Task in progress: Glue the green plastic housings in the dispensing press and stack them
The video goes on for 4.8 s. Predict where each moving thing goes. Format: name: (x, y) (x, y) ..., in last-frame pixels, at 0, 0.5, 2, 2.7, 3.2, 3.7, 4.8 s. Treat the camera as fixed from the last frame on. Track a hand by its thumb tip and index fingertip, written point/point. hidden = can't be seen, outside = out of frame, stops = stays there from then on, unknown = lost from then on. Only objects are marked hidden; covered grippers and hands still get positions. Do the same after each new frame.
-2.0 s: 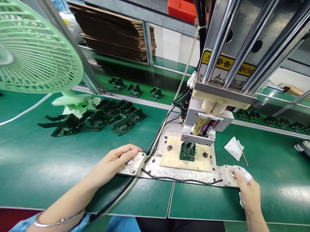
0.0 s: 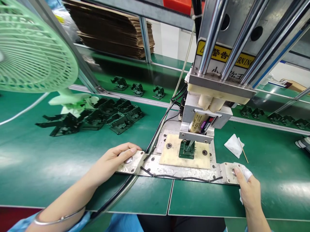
green plastic housing: (187, 149) (187, 149) hidden outside (180, 212) outside hidden
white wiping cloth: (245, 173) (246, 175) (246, 175) outside outside outside hidden

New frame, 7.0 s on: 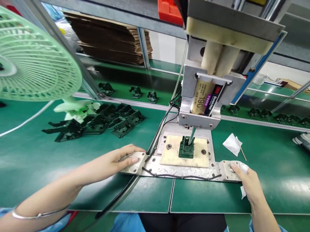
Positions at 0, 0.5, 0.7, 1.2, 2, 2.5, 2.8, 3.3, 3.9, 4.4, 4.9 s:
left hand: (140, 157)/(145, 153) (140, 151)/(143, 154) (139, 152)/(143, 154) (140, 151)/(143, 154) (140, 151)/(142, 154) (140, 151)/(142, 153) (140, 152)/(142, 153) (141, 153)/(142, 155) (142, 151)/(142, 153) (146, 153)/(145, 151) (182, 159)/(180, 134)

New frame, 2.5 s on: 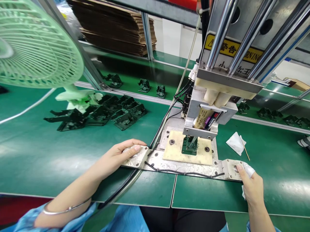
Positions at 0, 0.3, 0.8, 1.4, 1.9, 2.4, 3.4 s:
green plastic housing: (189, 146) (189, 146) (189, 146) (189, 146) (189, 146) (189, 146) (192, 212)
white wiping cloth: (248, 171) (248, 171) (249, 172) (249, 171) (249, 172) (249, 172) (254, 219)
left hand: (143, 145)/(144, 147) (143, 145)/(144, 147) (144, 146)/(144, 148) (145, 145)/(144, 147) (149, 147)/(147, 144) (185, 155)/(183, 130) outside/(198, 188)
right hand: (235, 165)/(236, 165) (236, 165)/(236, 165) (236, 165)/(237, 167) (236, 164)/(236, 164) (237, 165)/(237, 165) (236, 166)/(237, 167) (236, 201)/(242, 203)

